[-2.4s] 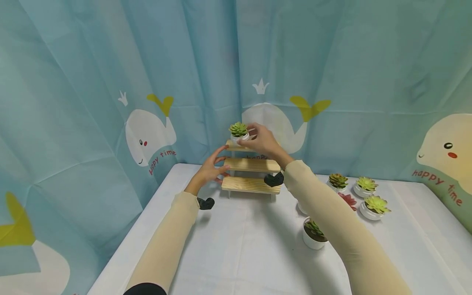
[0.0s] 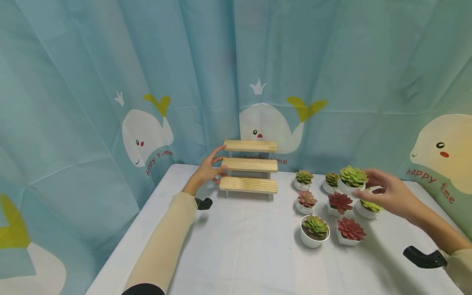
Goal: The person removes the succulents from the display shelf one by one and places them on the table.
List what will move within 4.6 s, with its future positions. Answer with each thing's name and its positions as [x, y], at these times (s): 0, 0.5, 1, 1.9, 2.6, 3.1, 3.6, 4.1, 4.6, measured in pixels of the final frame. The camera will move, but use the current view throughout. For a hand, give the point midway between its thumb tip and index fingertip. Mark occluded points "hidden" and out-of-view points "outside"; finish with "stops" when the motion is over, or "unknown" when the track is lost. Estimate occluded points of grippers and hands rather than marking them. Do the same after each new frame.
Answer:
green succulent in round white pot: [352, 181] [371, 200] [384, 219] [380, 233] stops
right hand: [358, 184] [375, 203] [388, 220] [385, 233] stops

